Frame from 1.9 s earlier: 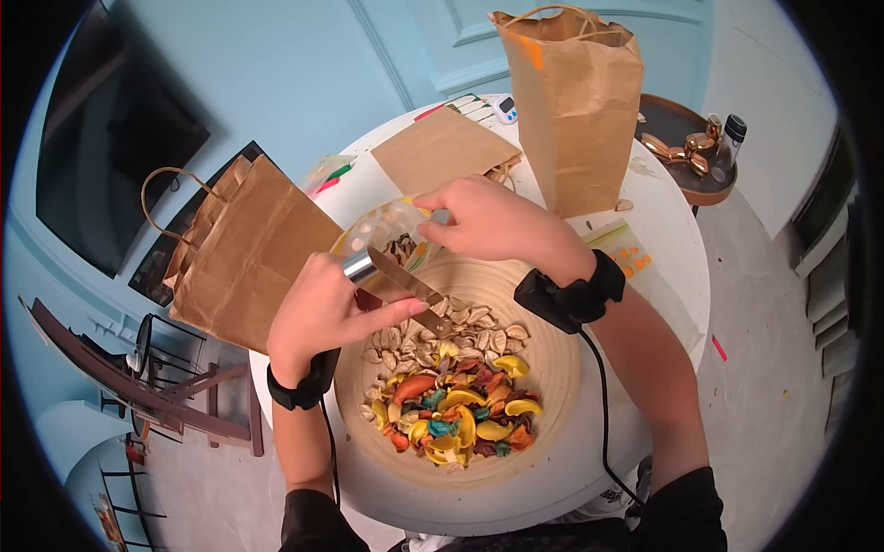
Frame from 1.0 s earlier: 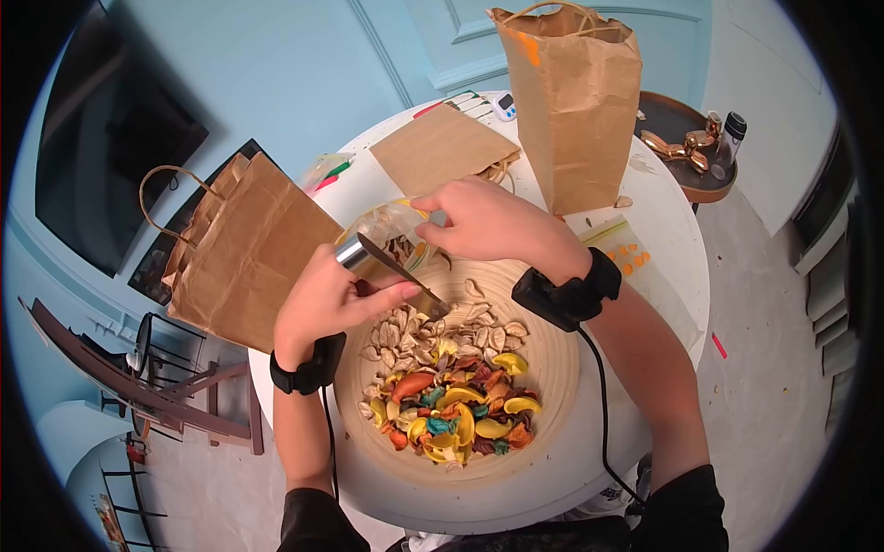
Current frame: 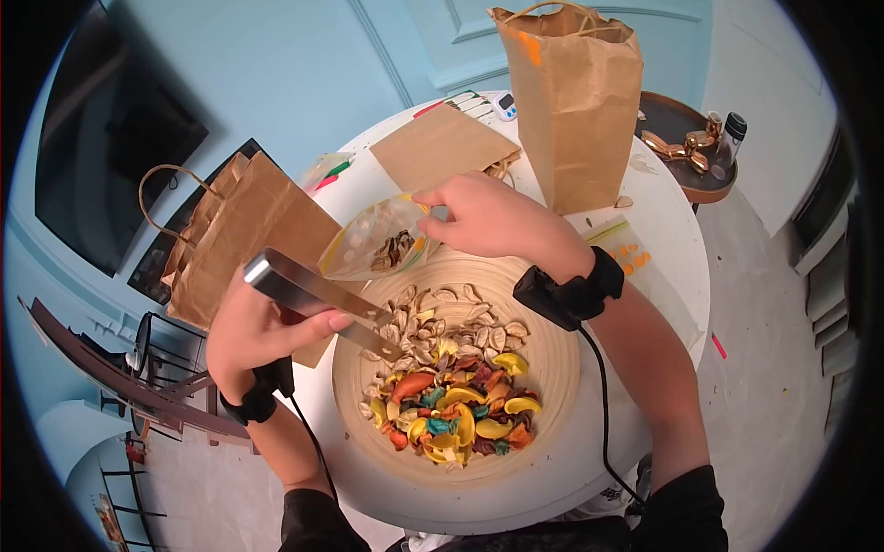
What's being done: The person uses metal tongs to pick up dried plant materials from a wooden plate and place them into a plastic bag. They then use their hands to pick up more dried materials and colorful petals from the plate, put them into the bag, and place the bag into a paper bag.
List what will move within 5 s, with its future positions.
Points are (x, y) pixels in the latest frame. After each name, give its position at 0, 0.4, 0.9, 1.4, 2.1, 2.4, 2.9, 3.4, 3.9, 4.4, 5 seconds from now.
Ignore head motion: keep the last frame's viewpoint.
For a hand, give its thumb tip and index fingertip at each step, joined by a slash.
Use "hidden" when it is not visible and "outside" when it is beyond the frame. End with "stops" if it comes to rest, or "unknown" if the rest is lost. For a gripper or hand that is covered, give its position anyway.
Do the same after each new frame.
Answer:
metal tongs: (325, 299) (344, 290) (372, 285) (356, 286) (314, 285) (350, 294) (376, 290) (378, 290) (314, 279) (300, 261) (373, 291)
left hand: (346, 318)/(318, 293) (360, 298)/(322, 301) (390, 297)/(341, 302) (374, 298)/(342, 304) (326, 299)/(297, 273) (369, 324)/(341, 290) (389, 313)/(368, 287) (389, 317)/(374, 299) (326, 298)/(314, 284) (313, 275)/(292, 267) (385, 317)/(352, 292)

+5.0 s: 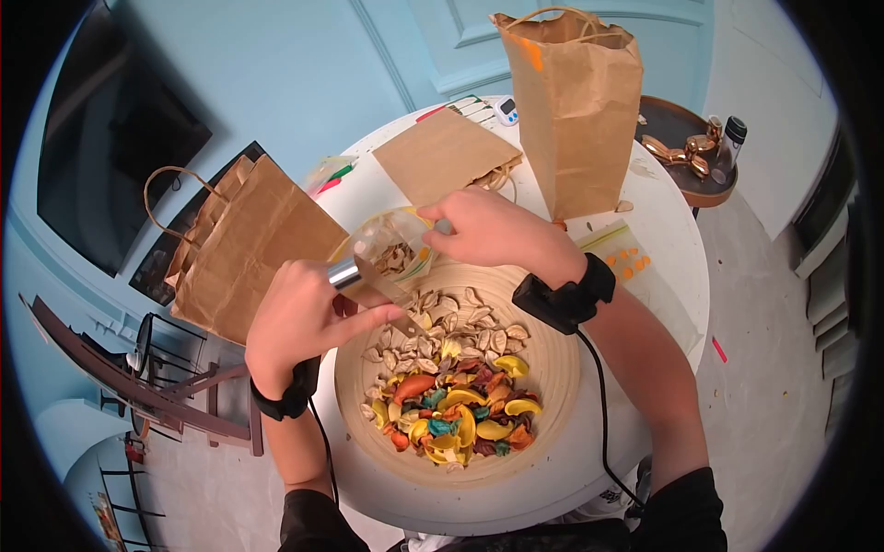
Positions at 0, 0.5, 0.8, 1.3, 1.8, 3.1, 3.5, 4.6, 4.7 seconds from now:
metal tongs: (376, 294) (392, 271) (390, 278) (308, 283) (307, 276) (366, 282) (323, 290) (396, 292) (413, 300)
left hand: (388, 319)/(355, 294) (414, 290)/(366, 298) (412, 294)/(371, 294) (331, 295)/(310, 277) (333, 290)/(308, 276) (378, 301)/(359, 280) (352, 310)/(316, 297) (418, 324)/(380, 300) (425, 328)/(386, 309)
right hand: (429, 237)/(425, 211) (433, 241)/(431, 222) (431, 242)/(436, 231) (430, 242)/(425, 216) (432, 222)/(422, 215) (428, 218)/(425, 218) (427, 220)/(421, 216) (409, 354)/(424, 297) (407, 356)/(438, 304)

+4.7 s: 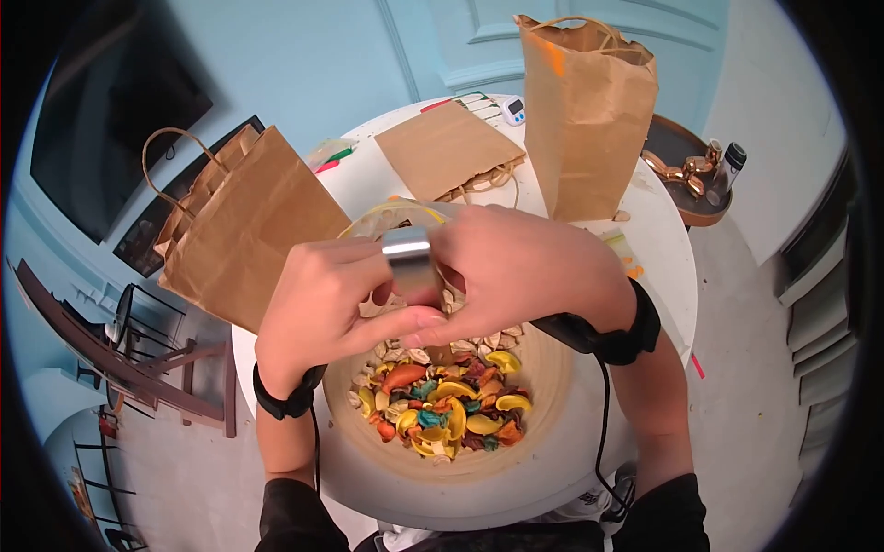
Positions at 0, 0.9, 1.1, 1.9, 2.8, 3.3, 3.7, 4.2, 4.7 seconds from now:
metal tongs: (420, 287) (457, 249) (452, 250) (420, 239) (442, 217) (430, 238) (422, 247) (409, 206) (402, 277)
clear zip bag with yellow-green seal: (394, 221) (378, 254) (381, 262) (372, 264) (378, 263) (379, 262) (374, 259) stops
left hand: (430, 317)/(390, 294) (342, 315)/(341, 281) (354, 321)/(352, 278) (350, 312)/(338, 258) stops
right hand: (412, 343)/(444, 292) (433, 269)/(485, 245) (430, 272)/(483, 250) (392, 257)/(441, 233) (410, 219)/(461, 218) (398, 245)/(446, 234) (400, 264)/(436, 246) (382, 214)/(432, 220) (380, 302)/(407, 268)

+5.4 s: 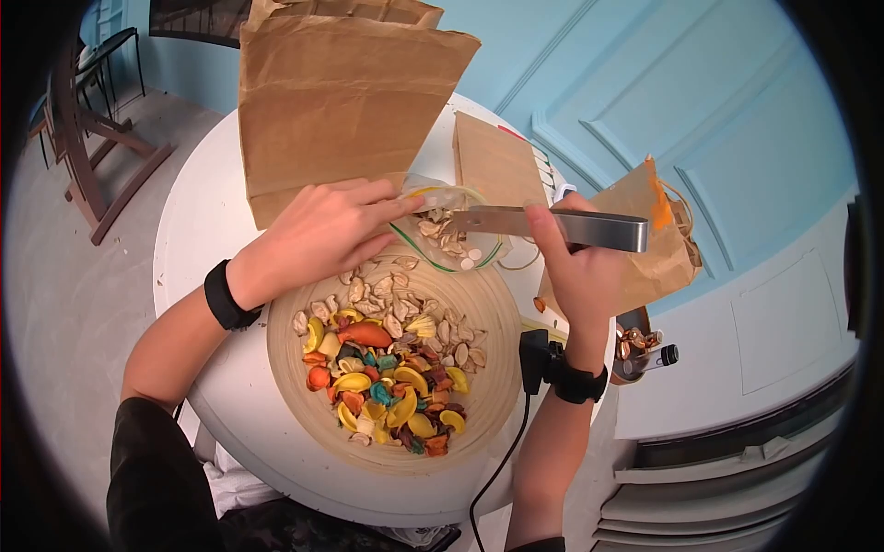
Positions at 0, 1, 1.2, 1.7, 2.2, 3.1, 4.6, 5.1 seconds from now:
metal tongs: (544, 225) (455, 260) (440, 259) (477, 239) (474, 243) (533, 228) (526, 237) (529, 287)
clear zip bag with yellow-green seal: (446, 225) (446, 216) (429, 217) (435, 215) (437, 211) (444, 218) (440, 218) (444, 225)
left hand: (389, 241)/(424, 198) (390, 237)/(426, 200) (382, 243)/(418, 205) (391, 236)/(420, 203) (389, 231)/(421, 204) (388, 233)/(418, 204) (386, 231)/(409, 210) (382, 232)/(409, 213)
right hand: (522, 210)/(549, 246) (423, 275)/(440, 244) (415, 272)/(431, 241) (447, 241)/(481, 247) (448, 242)/(489, 256) (519, 208)/(547, 250) (505, 219)/(540, 258) (491, 286)/(531, 287)

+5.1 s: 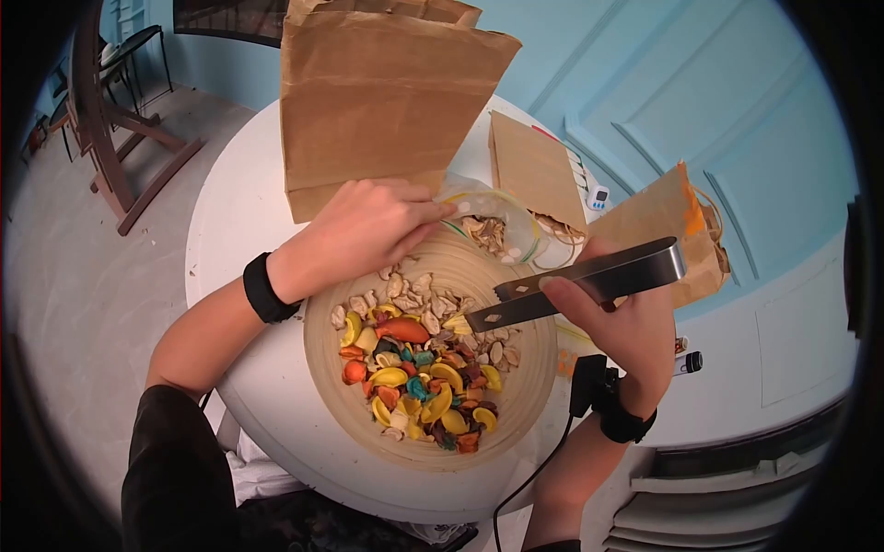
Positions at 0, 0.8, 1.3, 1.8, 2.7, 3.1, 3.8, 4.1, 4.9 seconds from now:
metal tongs: (570, 287) (541, 260) (534, 266) (528, 273) (522, 283) (515, 282) (529, 263) (541, 266) (547, 265)
right hand: (534, 285)/(572, 287) (523, 243)/(562, 257) (515, 257)/(559, 263) (514, 248)/(561, 271) (514, 237)/(540, 247) (486, 261)/(506, 273) (503, 219)/(521, 256) (518, 214)/(528, 250) (533, 208)/(550, 251)

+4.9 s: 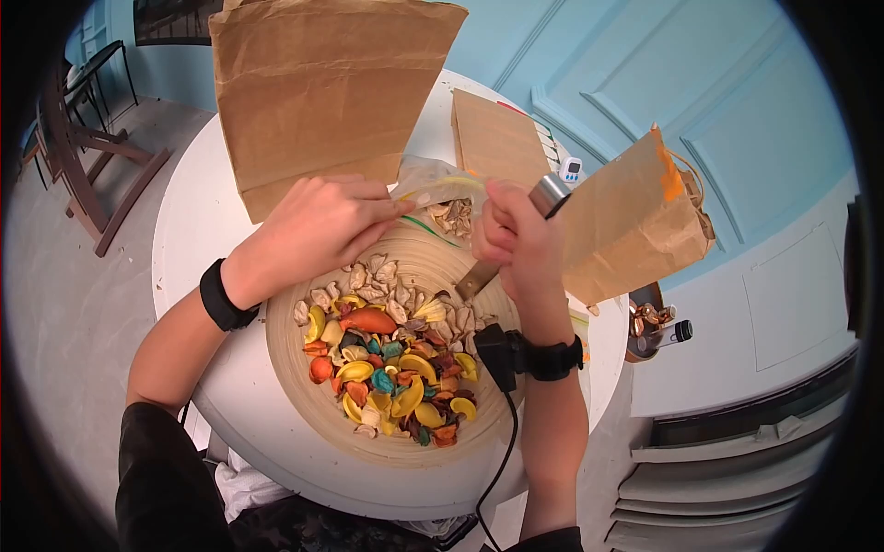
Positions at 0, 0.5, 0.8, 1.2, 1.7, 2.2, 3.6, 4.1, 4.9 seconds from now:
metal tongs: (511, 240) (563, 233) (560, 237) (498, 252) (499, 250) (520, 242) (530, 241) (565, 226) (518, 316)
left hand: (380, 228)/(414, 206) (384, 246)/(418, 230) (384, 247)/(417, 231) (383, 246)/(416, 230) (380, 247)/(413, 231) (381, 250)/(414, 233) stops
right hand: (491, 180)/(513, 225) (598, 166)/(595, 227) (577, 167)/(582, 219) (470, 193)/(492, 223) (477, 188)/(505, 226) (502, 178)/(528, 223) (529, 173)/(543, 210) (613, 165)/(604, 208) (521, 253)/(532, 301)

